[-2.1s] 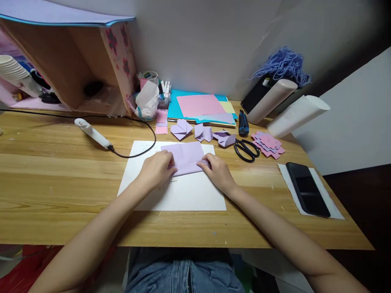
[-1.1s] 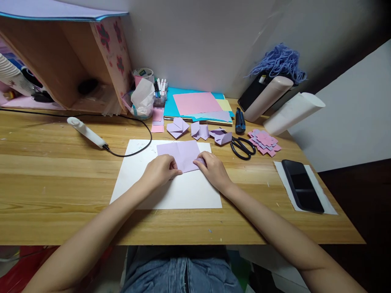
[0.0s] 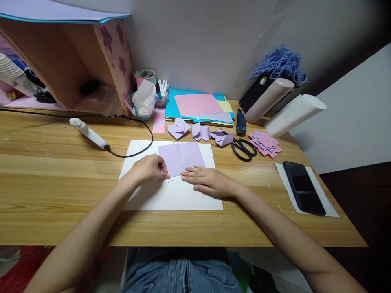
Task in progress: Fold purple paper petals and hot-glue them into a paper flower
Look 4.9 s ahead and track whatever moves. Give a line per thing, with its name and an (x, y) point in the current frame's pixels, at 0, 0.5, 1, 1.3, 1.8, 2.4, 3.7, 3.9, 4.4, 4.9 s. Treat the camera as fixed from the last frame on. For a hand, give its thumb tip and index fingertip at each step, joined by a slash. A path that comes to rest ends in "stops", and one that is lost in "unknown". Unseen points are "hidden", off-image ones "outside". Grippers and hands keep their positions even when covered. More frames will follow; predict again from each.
lilac paper sheet: (181, 159) (184, 159) (186, 157) (194, 160) (199, 165) (196, 170) (194, 175) stops
left hand: (170, 176)/(164, 174) (165, 177)/(162, 175) (187, 172)/(186, 170) (183, 166)/(186, 166) (186, 162)/(192, 156) (190, 174)/(195, 159) (192, 174)/(191, 156) stops
right hand: (196, 188)/(181, 179) (211, 170)/(201, 175) (204, 175)/(197, 170) (209, 165)/(207, 166) (212, 152)/(207, 154) (205, 162)/(203, 156) (202, 169)/(191, 164) stops

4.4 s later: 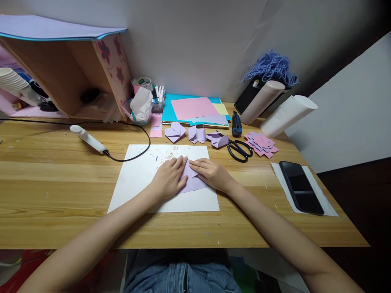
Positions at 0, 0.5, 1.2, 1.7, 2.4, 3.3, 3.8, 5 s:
left hand: (188, 177)/(188, 159) (188, 176)/(188, 159) (188, 176)/(191, 163) (188, 176)/(191, 163) (186, 172)/(187, 170) (178, 168)/(178, 160) (174, 170)/(189, 163) (178, 171)/(189, 165)
right hand: (198, 172)/(188, 168) (197, 171)/(188, 167) (197, 171)/(188, 166) (205, 178)/(202, 176) (200, 181)/(190, 173) (199, 182)/(189, 172) (199, 177)/(188, 168) (197, 180)/(188, 167)

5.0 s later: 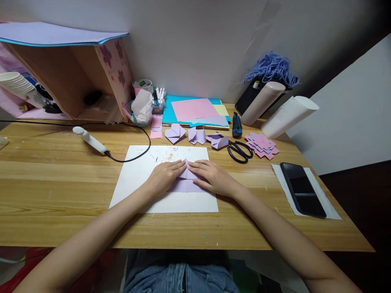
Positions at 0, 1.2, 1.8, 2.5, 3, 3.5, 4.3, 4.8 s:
lilac paper sheet: (186, 178) (185, 178) (183, 177) (184, 179) (188, 180) (190, 168) (189, 165) (188, 165)
left hand: (177, 172)/(189, 166) (180, 183)/(185, 168) (176, 182)/(169, 190) (180, 176)/(177, 165) (181, 177)/(179, 174) (180, 174)/(185, 174) (182, 167)/(177, 171) (182, 168)/(173, 171)
right hand: (196, 181)/(187, 168) (192, 181)/(186, 178) (188, 177)/(184, 175) (190, 175)/(188, 161) (193, 175)/(193, 165) (200, 178)/(197, 181) (196, 167)/(201, 170) (195, 167)/(203, 167)

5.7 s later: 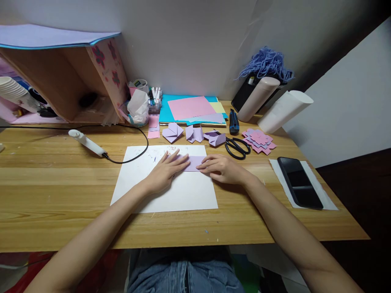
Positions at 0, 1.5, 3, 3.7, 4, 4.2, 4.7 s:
lilac paper sheet: (191, 164) (190, 182) (190, 185) (190, 176) (190, 177) stops
left hand: (176, 170)/(192, 162) (189, 175)/(191, 177) (191, 179)/(190, 178) (178, 173)/(190, 166) (179, 173)/(189, 169) (179, 174)/(188, 172) (187, 172)/(188, 174)
right hand: (210, 172)/(199, 175) (194, 171)/(193, 173) (191, 172)/(193, 177) (194, 170)/(194, 167) (194, 172)/(193, 169) (193, 174)/(191, 171) (191, 173)/(192, 174)

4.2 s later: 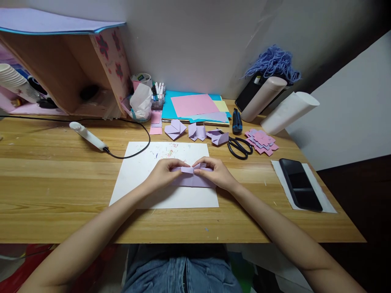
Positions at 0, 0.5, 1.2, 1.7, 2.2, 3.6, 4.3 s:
lilac paper sheet: (192, 176) (191, 178) (192, 178) (194, 183) (193, 182) (189, 183) (192, 193)
left hand: (181, 171)/(190, 169) (189, 169)/(190, 171) (193, 171)/(189, 174) (192, 174)/(190, 177) (192, 175)/(186, 161) (190, 171)/(188, 175) (193, 176)/(190, 182)
right hand: (195, 172)/(193, 168) (194, 171)/(194, 171) (193, 170)/(194, 172) (194, 171)/(195, 173) (194, 171)/(194, 172) (199, 162)/(196, 173) (197, 181)/(196, 183)

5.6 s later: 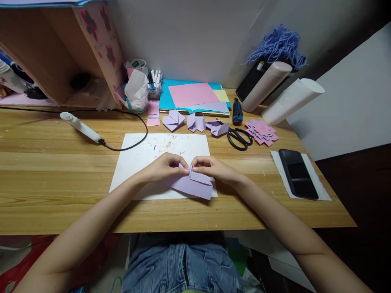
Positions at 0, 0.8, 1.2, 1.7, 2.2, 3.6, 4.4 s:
lilac paper sheet: (190, 182) (186, 171) (178, 164) (176, 162) (177, 160) (177, 170) (175, 169)
left hand: (189, 171)/(189, 173) (188, 162)/(184, 165) (180, 154)/(177, 156) (177, 151)/(172, 144) (175, 146)/(174, 152) (175, 157)/(170, 165) (172, 158)/(172, 162)
right hand: (194, 171)/(192, 171) (189, 159)/(190, 161) (180, 152)/(179, 154) (177, 152)/(178, 154) (180, 152)/(181, 153) (179, 160)/(179, 161) (178, 160)/(178, 161)

